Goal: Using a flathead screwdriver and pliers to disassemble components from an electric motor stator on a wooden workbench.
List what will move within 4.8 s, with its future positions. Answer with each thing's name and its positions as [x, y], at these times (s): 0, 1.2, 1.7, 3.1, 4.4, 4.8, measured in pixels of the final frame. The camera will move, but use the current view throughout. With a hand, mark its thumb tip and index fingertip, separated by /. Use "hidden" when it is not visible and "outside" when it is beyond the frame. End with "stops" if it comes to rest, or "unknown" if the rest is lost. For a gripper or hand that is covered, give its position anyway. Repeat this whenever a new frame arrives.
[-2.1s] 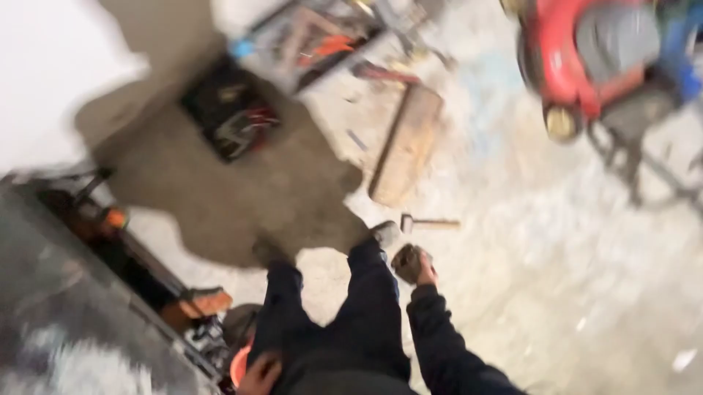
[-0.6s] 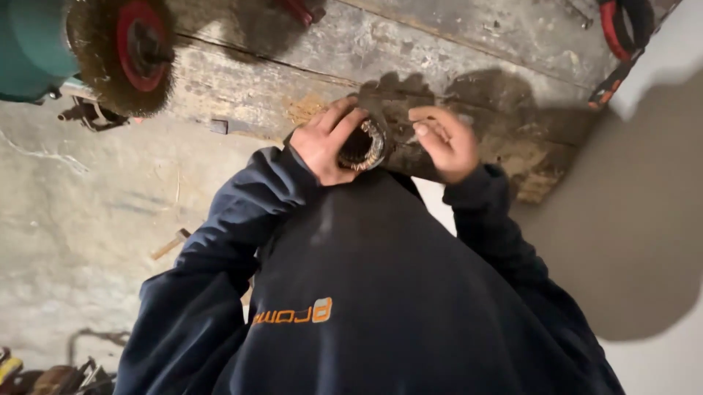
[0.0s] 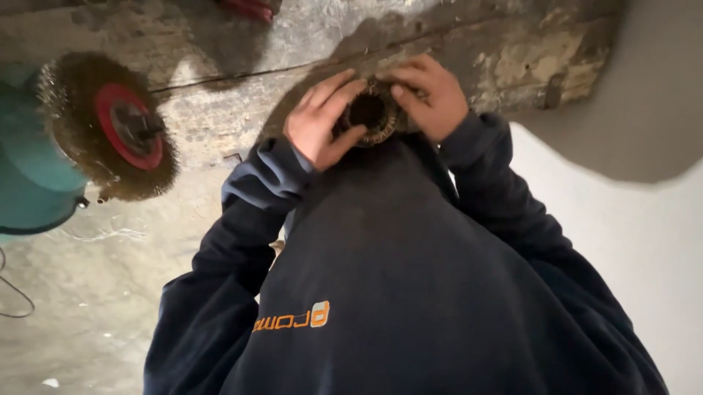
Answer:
electric motor stator with copper windings: [368, 112] [368, 124] [351, 132] [355, 127] [345, 122] [348, 120]
left hand: [361, 131]/[361, 79] [348, 124]/[341, 99] [335, 130]/[333, 101] [328, 119]/[326, 109] [361, 156]/[321, 99] [359, 153]/[326, 101]
right hand: [398, 85]/[390, 69] [377, 111]/[376, 95] [361, 133]/[363, 130] [391, 115]/[397, 109] [356, 121]/[336, 117] [356, 121]/[343, 117]

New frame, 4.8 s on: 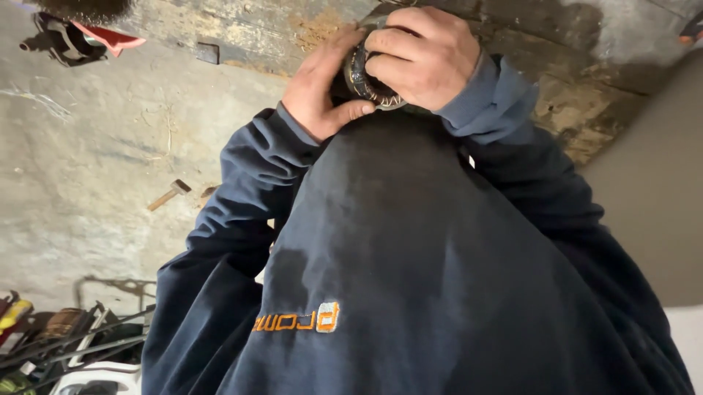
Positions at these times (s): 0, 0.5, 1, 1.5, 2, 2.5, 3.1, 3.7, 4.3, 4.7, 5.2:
electric motor stator with copper windings: [377, 66] [381, 63] [384, 62] [377, 56] [401, 73] [379, 80] [382, 93] [368, 100] [371, 105] [373, 111] [388, 97]
blue-handled flathead screwdriver: hidden hidden hidden hidden hidden hidden [432, 165] [434, 176] [451, 176] [431, 163] [501, 165]
left hand: [373, 109]/[357, 31] [350, 65]/[347, 43] [370, 108]/[363, 18] [372, 105]/[380, 11] [394, 99]/[422, 41] [371, 114]/[377, 39] [388, 146]/[387, 58] [338, 128]/[410, 66] [346, 124]/[405, 77] [360, 127]/[406, 78] [362, 128]/[404, 74]
right hand: [388, 71]/[377, 60] [390, 72]/[389, 61] [383, 100]/[408, 17] [436, 57]/outside unknown

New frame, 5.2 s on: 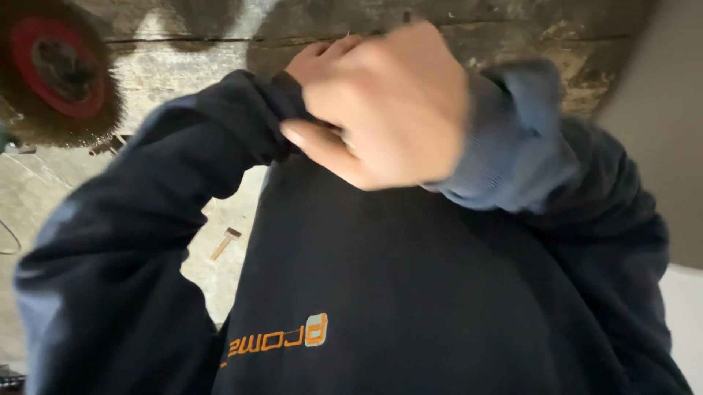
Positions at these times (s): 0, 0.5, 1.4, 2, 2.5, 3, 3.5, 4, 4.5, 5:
electric motor stator with copper windings: [370, 91] [380, 71] [360, 94] [335, 95] [344, 77] [329, 90] [311, 106] [289, 104] [286, 88] [288, 82]
blue-handled flathead screwdriver: [487, 130] [554, 127] [497, 155] [477, 151] [502, 117] [458, 146] [413, 164] [367, 162] [354, 161] [328, 165]
left hand: [356, 129]/[382, 67] [374, 115]/[352, 20] [337, 127]/[400, 83] [326, 124]/[355, 65] [358, 75]/[308, 39] unknown
right hand: [302, 136]/[354, 126] [669, 148]/[674, 127] [608, 168]/[598, 143] [599, 128]/[578, 134] [632, 123]/[594, 111] [518, 175]/[521, 140] [450, 194]/[457, 178] [393, 198]/[399, 192] [379, 206]/[392, 196] [362, 216]/[338, 213]

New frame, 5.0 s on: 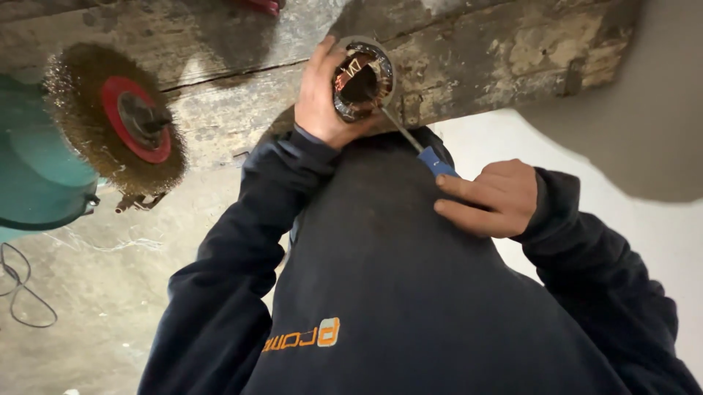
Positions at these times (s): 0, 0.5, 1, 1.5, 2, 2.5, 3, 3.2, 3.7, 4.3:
electric motor stator with copper windings: [362, 79] [339, 82] [349, 77] [389, 49] [432, 48] [441, 50] [445, 38] [447, 35] [516, 11] [516, 11]
blue-handled flathead screwdriver: [422, 151] [403, 137] [378, 116] [553, 95] [554, 69] [559, 59] [518, 88] [522, 87] [516, 90] [561, 80]
left hand: [378, 117]/[341, 51] [374, 110]/[340, 53] [372, 114]/[336, 50] [385, 96]/[374, 78] [403, 89]/[391, 79] [409, 91]/[405, 79] [418, 85]/[407, 86] [413, 85]/[410, 89] [501, 110]/[475, 130] [408, 105]/[400, 39]
right hand: [461, 203]/[443, 199] [362, 125]/[350, 128] [409, 150]/[398, 151] [655, 106]/[650, 106] [604, 51]/[601, 45] [606, 44]/[602, 26] [542, 105]/[553, 69] [539, 106]/[550, 71] [531, 104]/[541, 90] [584, 98]/[590, 78]

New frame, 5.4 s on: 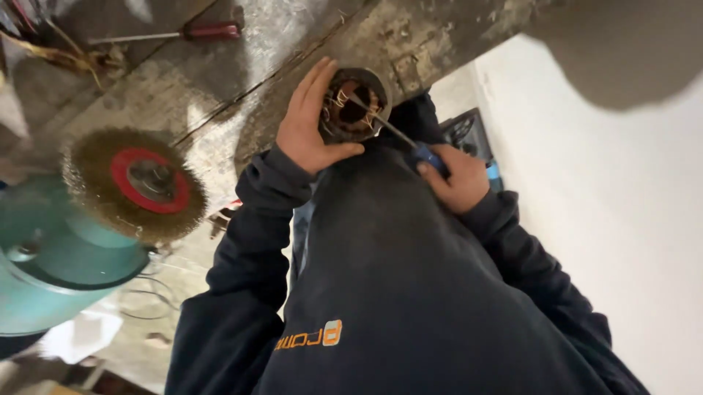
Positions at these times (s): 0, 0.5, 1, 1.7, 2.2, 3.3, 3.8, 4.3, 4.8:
electric motor stator with copper windings: [356, 104] [374, 87] [358, 94] [253, 163] [235, 190] [189, 180] [211, 203] [231, 208] [241, 208]
blue-handled flathead screwdriver: [409, 143] [440, 152] [426, 47] [405, 22] [393, 40] stops
left hand: [361, 148]/[333, 68] [360, 122]/[327, 53] [355, 111]/[321, 55] [334, 165]/[288, 133] [323, 157]/[273, 124] [317, 169]/[288, 142] [311, 154]/[300, 137] [309, 151]/[300, 143] [298, 146]/[295, 140]
right hand: [423, 169]/[429, 152] [447, 175]/[459, 161] [423, 74]/[441, 43] [412, 61]/[411, 36] [328, 153]/[296, 94] [320, 160]/[303, 134] [314, 126]/[316, 120] [364, 88]/[375, 80] [348, 105]/[335, 98]

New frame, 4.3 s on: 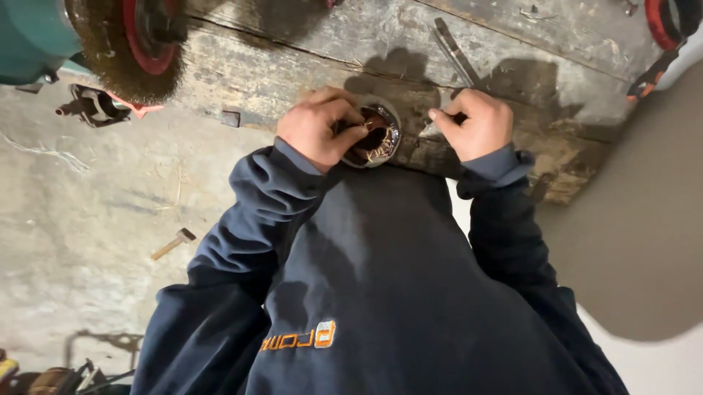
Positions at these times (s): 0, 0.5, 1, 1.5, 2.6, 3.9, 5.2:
electric motor stator with copper windings: [369, 133] [358, 139] [325, 142] [302, 149] [312, 159] [332, 156] [316, 166]
left hand: [359, 131]/[355, 118] [348, 120]/[348, 113] [306, 138]/[301, 130] [294, 153]/[288, 127] [302, 164]/[302, 142] [321, 155]/[317, 109] [301, 150]/[317, 111]
right hand: [432, 111]/[445, 111] [421, 115]/[413, 102] [340, 137]/[330, 126] [310, 145]/[312, 141] [404, 85]/[410, 80] [329, 187]/[344, 148] [298, 192]/[320, 158]

